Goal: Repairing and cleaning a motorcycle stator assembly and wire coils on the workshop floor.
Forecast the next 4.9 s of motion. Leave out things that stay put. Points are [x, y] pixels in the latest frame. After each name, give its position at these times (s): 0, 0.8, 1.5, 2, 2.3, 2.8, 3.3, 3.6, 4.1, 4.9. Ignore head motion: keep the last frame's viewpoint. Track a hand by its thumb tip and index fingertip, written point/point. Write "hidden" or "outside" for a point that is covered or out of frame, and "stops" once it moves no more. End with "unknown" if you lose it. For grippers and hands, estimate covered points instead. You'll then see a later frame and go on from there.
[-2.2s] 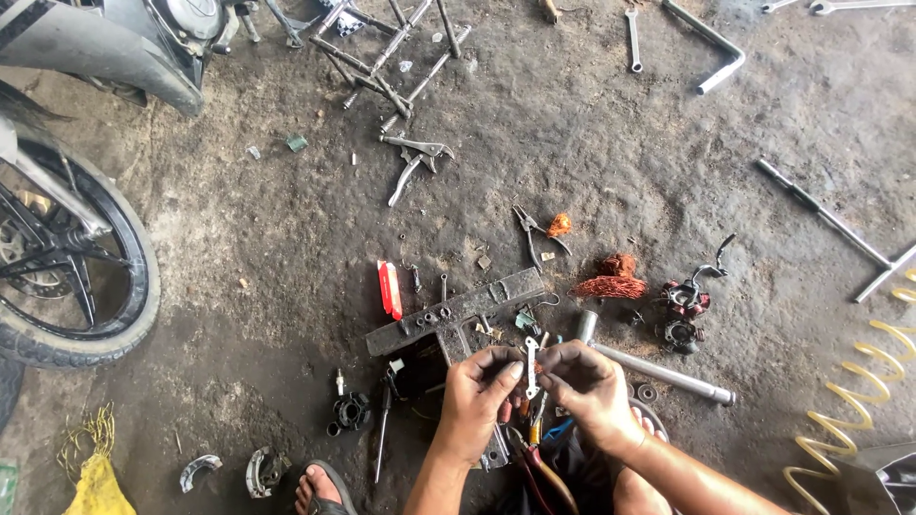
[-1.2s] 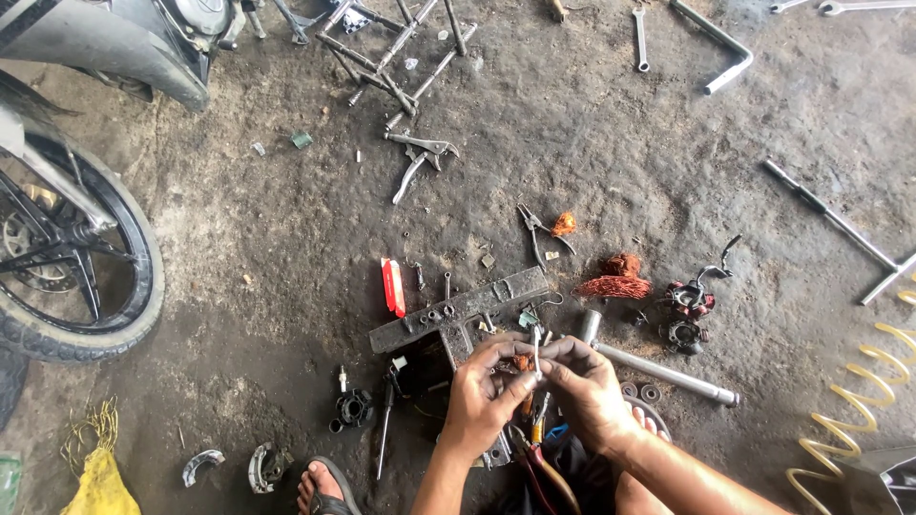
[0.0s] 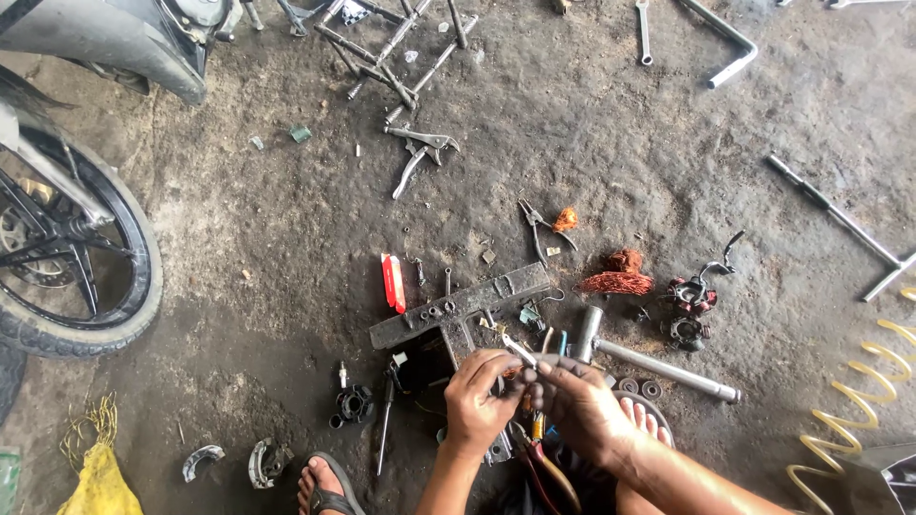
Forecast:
tangled tuft of fine copper wire: [515, 366] [524, 373] [535, 360] [535, 369] [538, 365] [535, 366] [531, 366] [531, 360] [534, 357] [530, 351]
right hand: [546, 365]/[533, 361] [534, 389]/[533, 363] [545, 372]/[536, 354] [543, 378]/[539, 345] [547, 372]/[547, 340] [547, 369]/[546, 346] [542, 367]/[540, 344] [543, 369]/[536, 346] [544, 366]/[539, 338] [540, 361]/[535, 334]

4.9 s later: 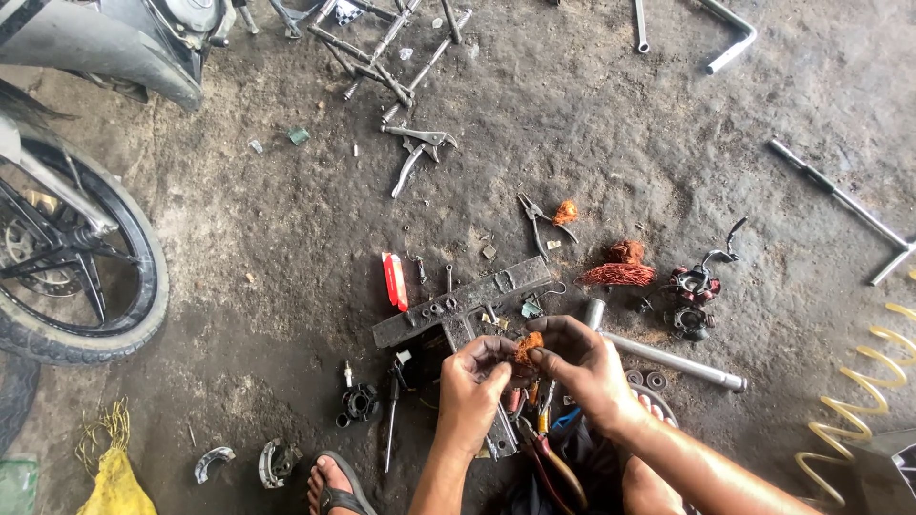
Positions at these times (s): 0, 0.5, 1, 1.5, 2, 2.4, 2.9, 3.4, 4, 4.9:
left hand: [510, 363]/[517, 350] [523, 362]/[522, 360] [523, 362]/[521, 360] [517, 369]/[521, 368] [506, 366]/[515, 365] [498, 347]/[503, 337] [527, 371]/[522, 362] [517, 364]/[520, 352] [521, 368]/[520, 352] [508, 353]/[511, 350]
right hand: [537, 357]/[531, 330] [536, 364]/[534, 333] [537, 362]/[530, 341] [533, 381]/[522, 348] [536, 373]/[529, 355] [537, 367]/[533, 342] [543, 356]/[536, 350] [541, 359]/[534, 339] [538, 363]/[531, 354] [543, 365]/[527, 353]

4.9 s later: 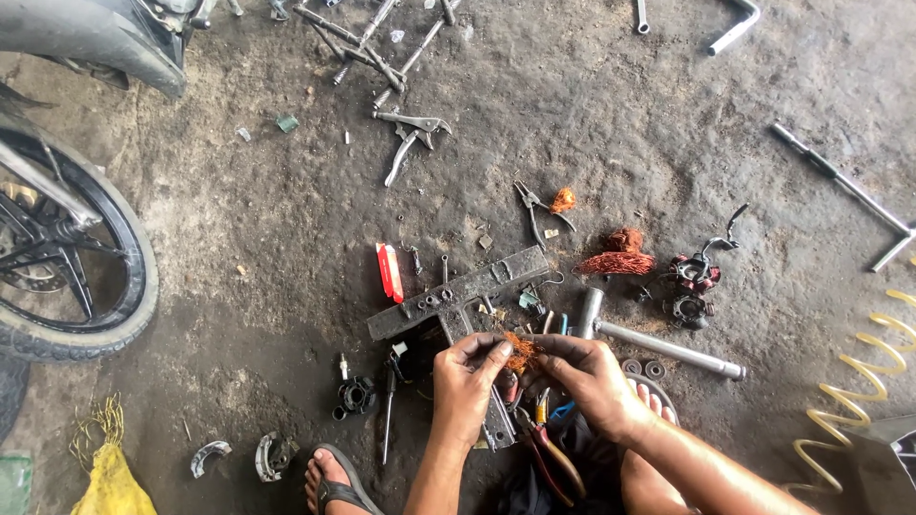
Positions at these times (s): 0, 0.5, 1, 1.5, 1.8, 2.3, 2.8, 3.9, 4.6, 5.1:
tangled tuft of fine copper wire: [518, 352] [524, 363] [508, 325] [431, 251] [382, 304] [412, 358] [413, 339] [417, 348] [422, 342] [419, 338]
left hand: [507, 346]/[510, 344] [510, 360]/[512, 346] [496, 326]/[497, 314] [444, 274]/[420, 197] [353, 324]/[314, 277] [385, 400]/[374, 374] [396, 376]/[388, 344] [390, 373]/[383, 355] [393, 381]/[390, 354] [402, 396]/[382, 358]
right hand: [543, 358]/[527, 346] [546, 373]/[526, 337] [526, 332]/[507, 293] [452, 252]/[447, 246] [382, 299]/[375, 275] [436, 334]/[422, 319] [431, 328]/[417, 318] [434, 331]/[426, 318] [444, 323]/[430, 310] [443, 324]/[435, 310]

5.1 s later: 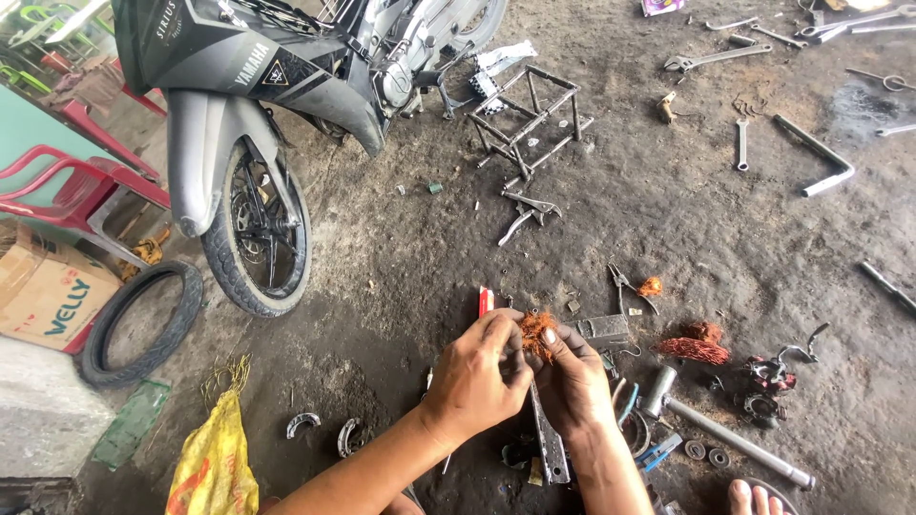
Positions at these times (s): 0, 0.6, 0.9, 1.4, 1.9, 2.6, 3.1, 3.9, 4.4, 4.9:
tangled tuft of fine copper wire: [537, 333] [535, 334] [539, 335] [540, 329] [535, 322] [530, 323] [528, 325] [528, 326] [523, 326] [520, 324]
left hand: [524, 362]/[517, 331] [521, 362]/[522, 320] [523, 356]/[521, 335] [534, 359]/[527, 340] [532, 354]/[521, 332] [532, 360]/[518, 339] [526, 356]/[511, 338] [520, 360]/[509, 347] [529, 350]/[503, 317] [528, 350]/[499, 300]

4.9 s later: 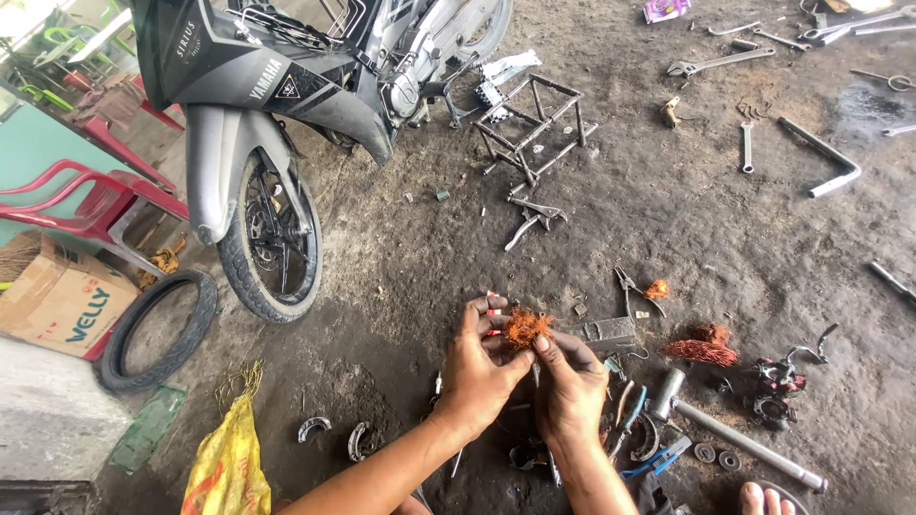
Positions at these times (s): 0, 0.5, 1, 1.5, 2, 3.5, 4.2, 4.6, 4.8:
tangled tuft of fine copper wire: [525, 328] [523, 330] [531, 332] [531, 332] [526, 332] [528, 342] [529, 342] [529, 347] [532, 351]
left hand: [533, 353]/[504, 304] [524, 362]/[505, 302] [526, 370]/[517, 315] [521, 380]/[522, 319] [528, 346]/[519, 314] [514, 346]/[515, 331] [508, 346]/[509, 333] [507, 348]/[509, 328] [512, 350]/[515, 334]

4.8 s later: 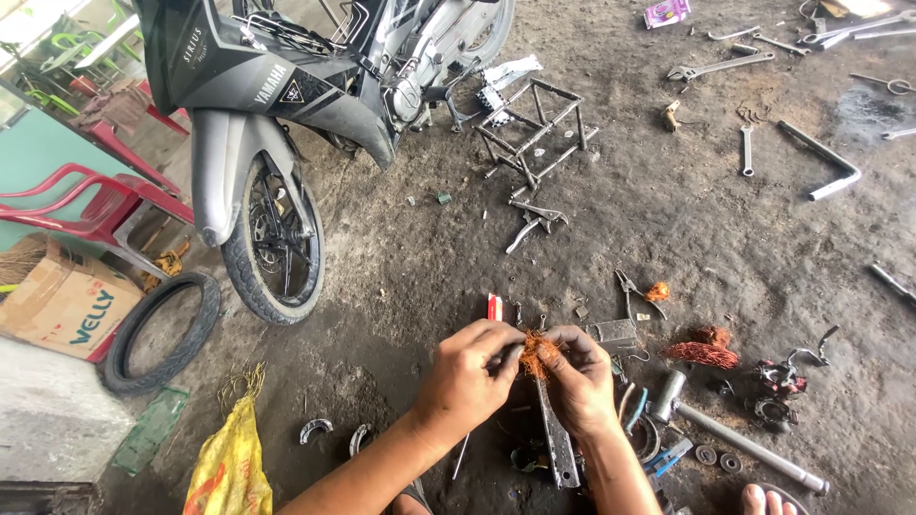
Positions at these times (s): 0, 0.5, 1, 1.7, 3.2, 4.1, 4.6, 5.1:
left hand: [516, 352]/[519, 336] [517, 352]/[516, 334] [502, 346]/[512, 330] [520, 353]/[518, 346] [514, 355]/[512, 341] [510, 349]/[515, 343] [527, 358]/[521, 341] [518, 334]/[516, 316]

